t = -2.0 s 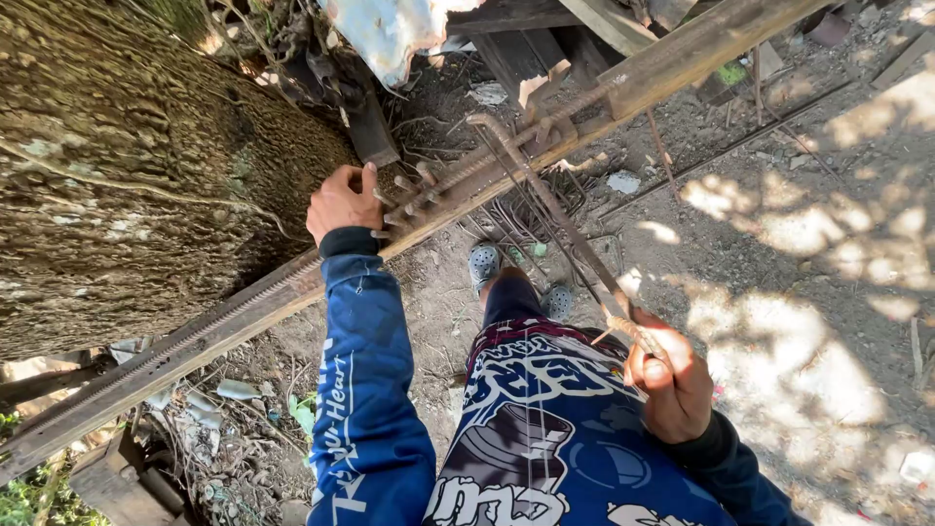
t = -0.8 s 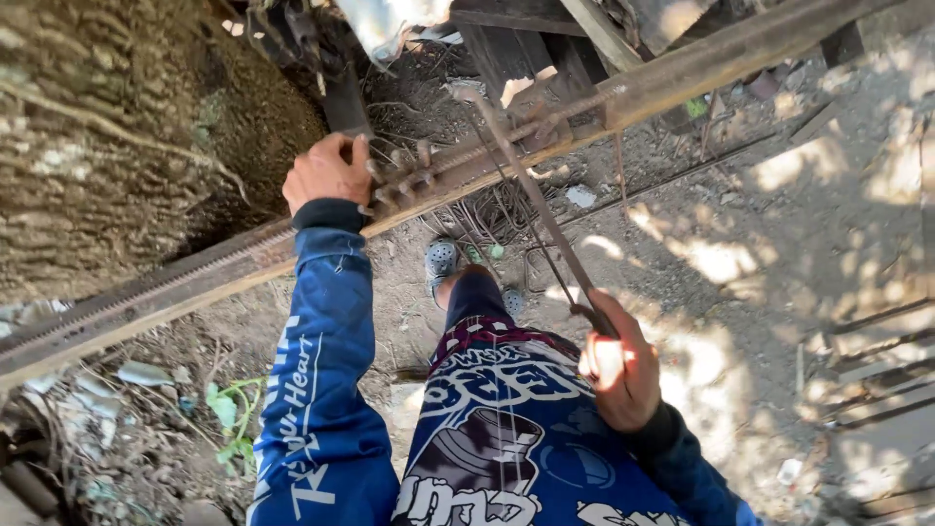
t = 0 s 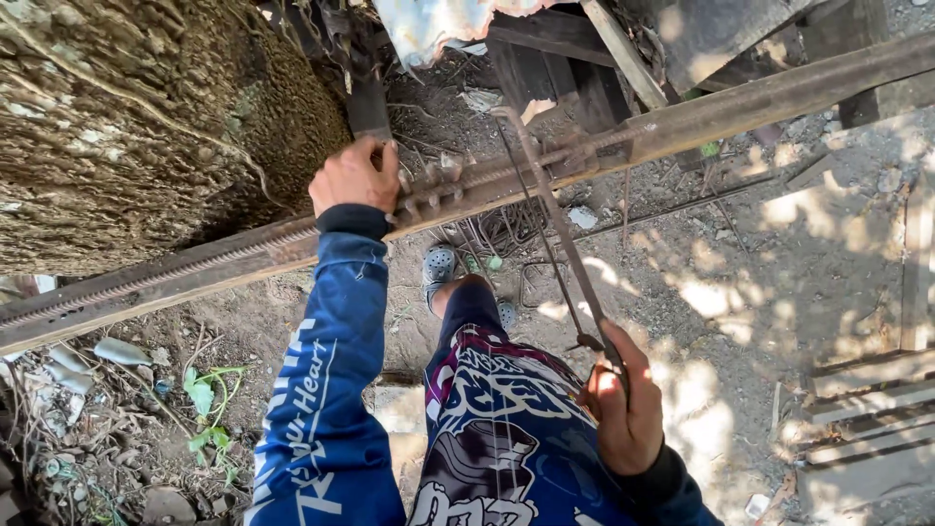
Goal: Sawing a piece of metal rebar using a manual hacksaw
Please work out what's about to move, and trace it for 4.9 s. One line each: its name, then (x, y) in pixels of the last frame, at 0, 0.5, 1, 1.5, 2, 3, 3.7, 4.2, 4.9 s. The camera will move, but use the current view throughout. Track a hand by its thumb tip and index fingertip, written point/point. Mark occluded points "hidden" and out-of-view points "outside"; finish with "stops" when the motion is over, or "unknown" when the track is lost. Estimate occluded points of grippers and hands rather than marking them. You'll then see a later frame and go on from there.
rusty metal hacksaw: (562, 243) (525, 155) (511, 97) (530, 170) (559, 250) (515, 121) (518, 148) (494, 104) (507, 128)
right hand: (609, 377)/(603, 327) (566, 271)/(566, 225) (556, 208)/(548, 163) (564, 293)/(562, 246) (611, 393)/(611, 348) (558, 256)/(550, 208) (546, 287)/(550, 242) (534, 246)/(531, 201) (548, 256)/(545, 202)

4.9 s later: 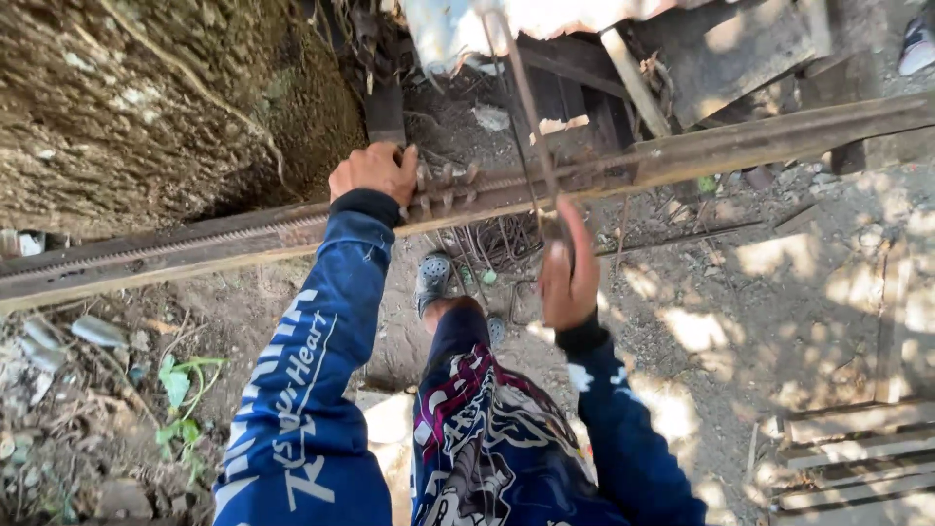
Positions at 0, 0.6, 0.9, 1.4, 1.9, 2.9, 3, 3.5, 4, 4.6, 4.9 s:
rusty metal hacksaw: (533, 129) (531, 116) (573, 277) (547, 194) (526, 109) (562, 258) (545, 182) (563, 260) (551, 210) (548, 178) (545, 267)
right hand: (562, 252)/(562, 202) (557, 235)/(560, 192) (610, 420)/(613, 372) (579, 328)/(575, 277) (545, 226)/(549, 179) (599, 400)/(600, 357) (578, 308)/(568, 269) (596, 406)/(599, 362) (585, 356)/(572, 316) (572, 313)/(576, 269) (558, 407)/(567, 372)

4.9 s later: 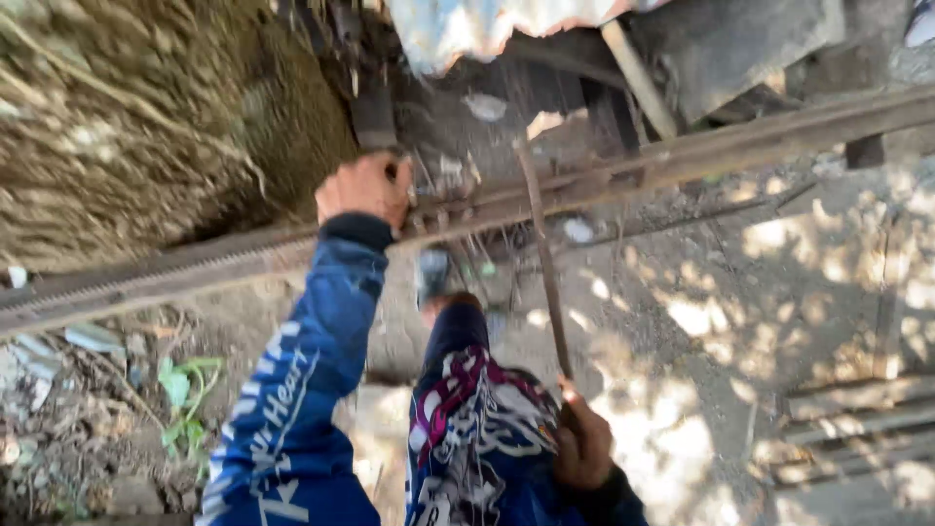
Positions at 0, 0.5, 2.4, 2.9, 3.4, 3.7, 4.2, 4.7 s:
rusty metal hacksaw: (548, 278) (574, 283) (602, 249) (605, 255) (615, 244) (604, 242) (596, 235) (589, 246)
right hand: (565, 426)/(574, 391) (616, 426)/(612, 372) (639, 382)/(598, 377) (643, 377)/(606, 381) (653, 367)/(613, 374) (654, 370)/(614, 377) (646, 368)/(609, 373) (643, 385)/(610, 367)

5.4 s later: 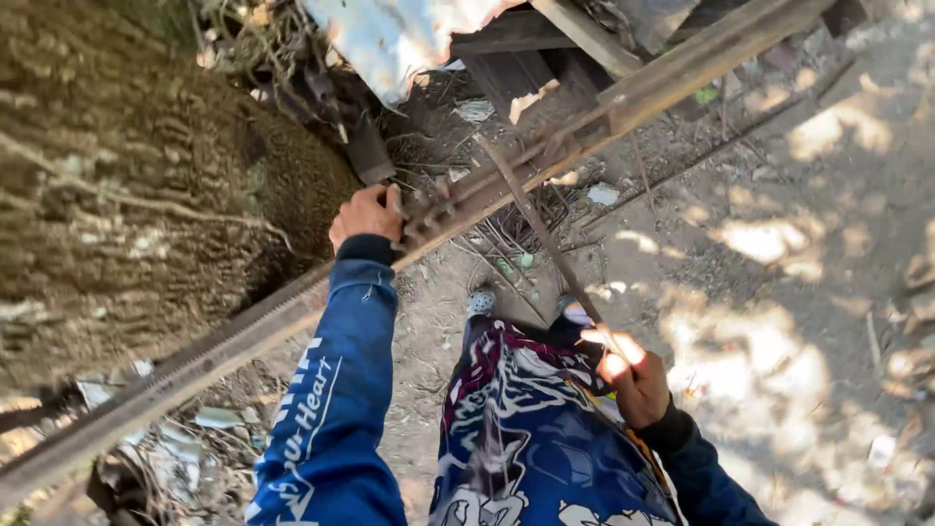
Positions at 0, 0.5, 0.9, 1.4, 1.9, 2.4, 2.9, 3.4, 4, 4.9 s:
rusty metal hacksaw: (544, 237) (549, 232) (555, 241) (549, 221) (489, 136) (497, 163) (502, 170) (546, 226) (486, 156) (541, 229)
left hand: (395, 191)/(390, 198) (401, 185)/(400, 196) (385, 186)/(384, 200) (376, 179)/(374, 204) (368, 180)/(370, 202) (371, 180)/(377, 202) (380, 171)/(378, 198) (380, 172)/(372, 197) (376, 173)/(372, 204) (374, 175)/(370, 208)
right hand: (604, 360)/(587, 351) (609, 345)/(592, 361) (610, 353)/(591, 357) (633, 332)/(623, 368) (543, 229)/(542, 257) (525, 231)/(528, 261) (529, 230)/(529, 257) (616, 346)/(610, 385) (547, 270)/(552, 299) (609, 346)/(615, 385)

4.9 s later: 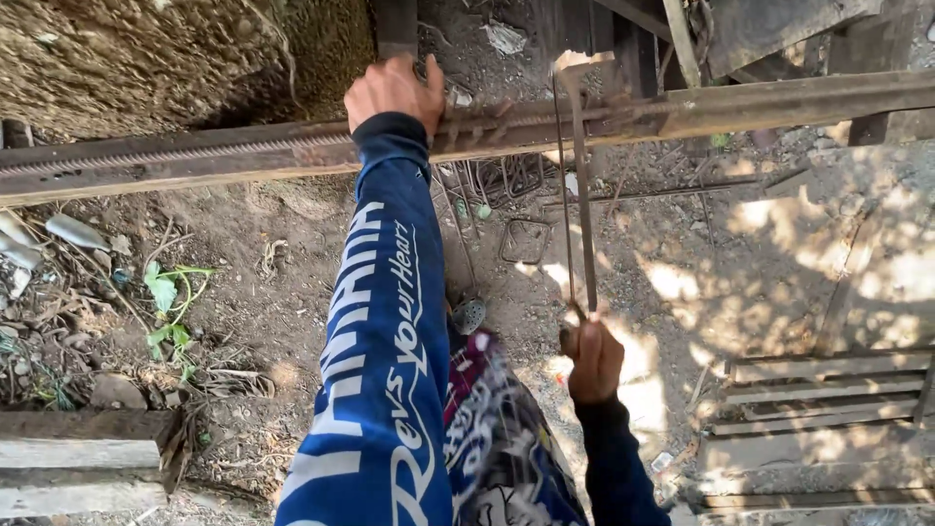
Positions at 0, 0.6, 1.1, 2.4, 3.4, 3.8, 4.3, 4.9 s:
rusty metal hacksaw: (580, 197) (583, 175) (579, 97) (574, 69) (587, 206) (582, 127) (580, 59) (577, 54)
left hand: (431, 55)/(407, 88) (431, 54)/(409, 82) (433, 58)/(413, 77) (436, 68)/(419, 89) (433, 57)/(413, 81) (441, 53)/(412, 70) (435, 54)/(404, 67) (434, 52)/(412, 85)
right hand: (592, 325)/(579, 359) (605, 304)/(586, 320) (580, 200)/(554, 232) (580, 187)/(559, 223) (607, 332)/(589, 373) (585, 256)/(570, 282) (583, 162)/(570, 202) (580, 145)/(562, 178)

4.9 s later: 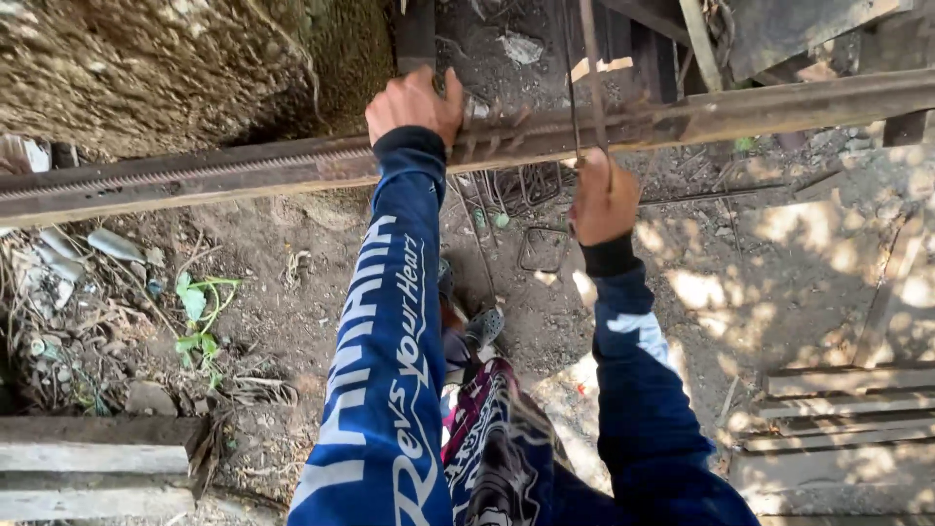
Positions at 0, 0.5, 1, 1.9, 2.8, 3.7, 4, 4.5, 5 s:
rusty metal hacksaw: (590, 66) (600, 161) (603, 224) (592, 72) (606, 180) (598, 176) (595, 143) (600, 76) (600, 157)
right hand: (595, 156)/(577, 189) (595, 290)/(589, 274) (617, 352)/(608, 384) (599, 143)/(589, 183) (609, 316)/(603, 348) (601, 288)/(597, 281) (593, 251)/(582, 280) (601, 162)/(590, 208) (600, 279)/(585, 276)

